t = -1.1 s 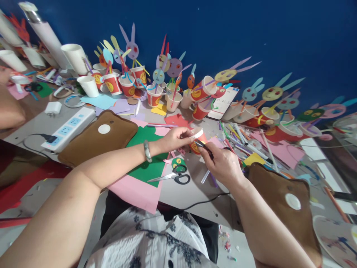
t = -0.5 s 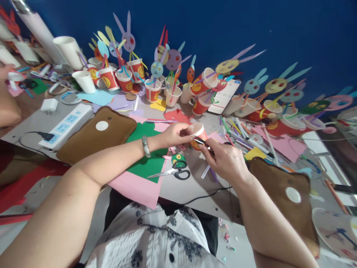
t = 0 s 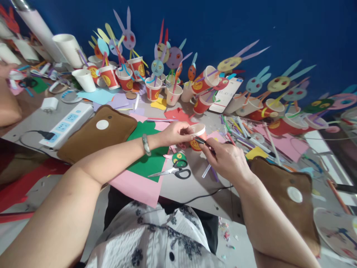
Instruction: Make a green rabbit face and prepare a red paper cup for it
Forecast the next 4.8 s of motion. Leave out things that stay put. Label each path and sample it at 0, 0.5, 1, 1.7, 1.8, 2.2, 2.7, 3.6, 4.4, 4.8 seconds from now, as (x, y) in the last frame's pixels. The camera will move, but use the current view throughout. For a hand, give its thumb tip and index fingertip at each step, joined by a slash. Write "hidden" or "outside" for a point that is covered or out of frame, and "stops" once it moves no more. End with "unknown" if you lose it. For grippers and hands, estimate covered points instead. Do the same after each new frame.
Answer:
red paper cup with yellow logo: (198, 136) (200, 143) (201, 143) (205, 129) (205, 128) (211, 134) (211, 128) (216, 148) (193, 124) (188, 120)
black pen-like craft tool: (204, 144) (207, 147) (208, 147) (222, 135) (224, 133) (242, 129) (243, 134) (246, 135) (229, 131) (212, 141)
left hand: (202, 139)/(191, 137) (202, 141)/(193, 141) (203, 140)/(194, 140) (200, 130)/(194, 130) (200, 130)/(195, 129) (206, 137)/(195, 136) (204, 124)/(193, 129) (215, 155)/(218, 130) (199, 140)/(197, 126) (201, 135)/(194, 120)
right hand: (201, 145)/(206, 148) (203, 148)/(208, 151) (203, 146)/(206, 151) (212, 136)/(216, 139) (211, 136)/(217, 139) (220, 127)/(228, 133) (214, 130)/(227, 130) (232, 142)/(232, 134) (226, 132)/(218, 139) (208, 143)/(209, 145)

